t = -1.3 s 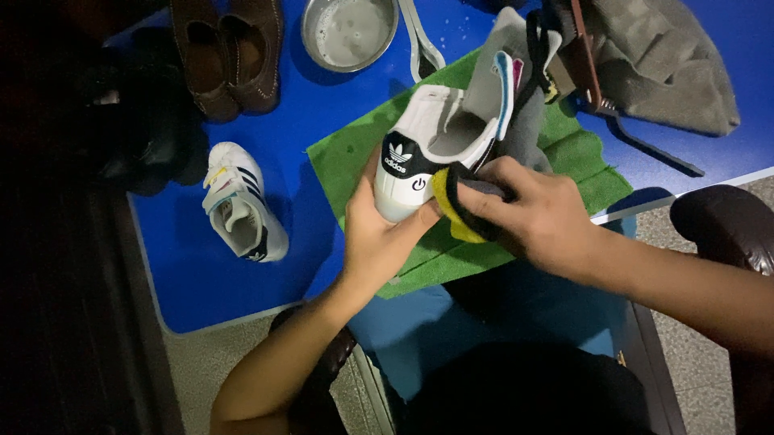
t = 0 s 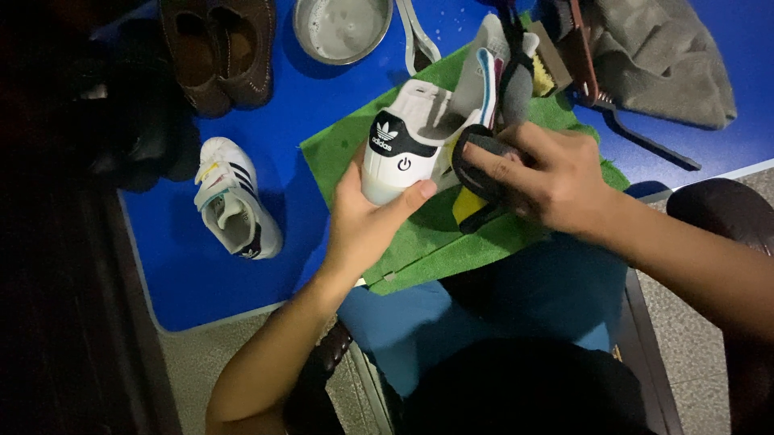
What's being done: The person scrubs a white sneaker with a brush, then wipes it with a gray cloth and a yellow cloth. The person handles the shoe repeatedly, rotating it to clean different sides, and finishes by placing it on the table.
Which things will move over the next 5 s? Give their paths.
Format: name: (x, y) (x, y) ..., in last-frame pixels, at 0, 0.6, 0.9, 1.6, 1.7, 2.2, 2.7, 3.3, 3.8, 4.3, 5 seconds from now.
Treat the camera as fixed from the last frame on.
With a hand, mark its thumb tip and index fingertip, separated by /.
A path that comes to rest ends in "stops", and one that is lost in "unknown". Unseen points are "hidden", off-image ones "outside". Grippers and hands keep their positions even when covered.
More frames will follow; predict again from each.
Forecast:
white sneaker with black stripes: (438, 121) (435, 121) (448, 126) (457, 127) (461, 127) (443, 119) (446, 125) (462, 134) (436, 128) (431, 132) (423, 112)
gray and yellow cloth: (486, 173) (480, 173) (495, 169) (482, 186) (483, 186) (487, 166) (476, 180) (486, 184) (490, 166) (483, 181) (529, 135)
left hand: (435, 189)/(398, 140) (427, 170)/(396, 152) (449, 183)/(420, 162) (435, 202)/(409, 166) (440, 209)/(415, 162) (419, 178)/(400, 148) (422, 190)/(395, 157) (444, 206)/(394, 134) (387, 173)/(380, 143) (362, 162)/(375, 134) (372, 155)/(375, 134)
right hand: (515, 160)/(465, 152) (496, 156)/(454, 141) (496, 162)/(461, 143) (494, 183)/(444, 175) (494, 189)/(440, 181) (515, 149)/(464, 137) (494, 175)/(448, 166) (506, 191)/(472, 195) (520, 167)/(475, 142) (505, 188)/(471, 175) (524, 92)/(520, 65)

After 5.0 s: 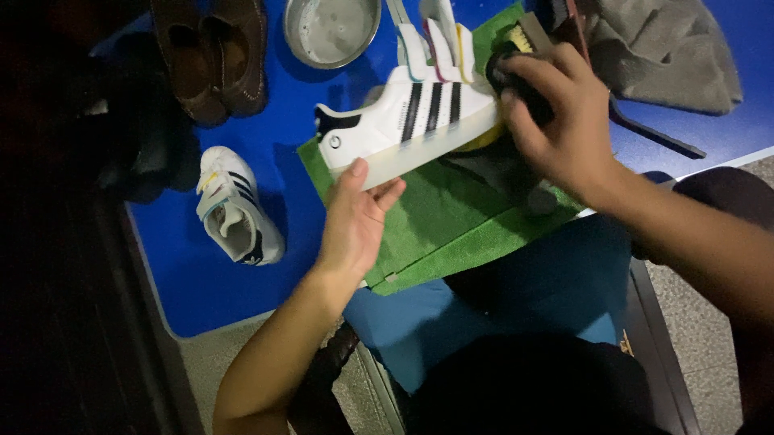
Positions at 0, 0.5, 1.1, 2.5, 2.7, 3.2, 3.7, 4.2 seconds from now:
white sneaker with black stripes: (411, 118) (400, 130) (368, 122) (480, 10) outside outside outside outside
gray and yellow cloth: (514, 139) (514, 153) (504, 156) (491, 181) stops
left hand: (361, 164)/(364, 142) (318, 151)/(338, 123) (280, 132)/(308, 131) (523, 106)/(463, 68) (586, 102)/(534, 23) (359, 179)/(324, 172) (355, 160)/(314, 149) (347, 155)/(308, 145)
right hand: (507, 96)/(502, 70) (514, 99)/(496, 83) (496, 137)/(466, 122) (441, 124)/outside (563, 33)/outside outside outside (624, 29)/outside

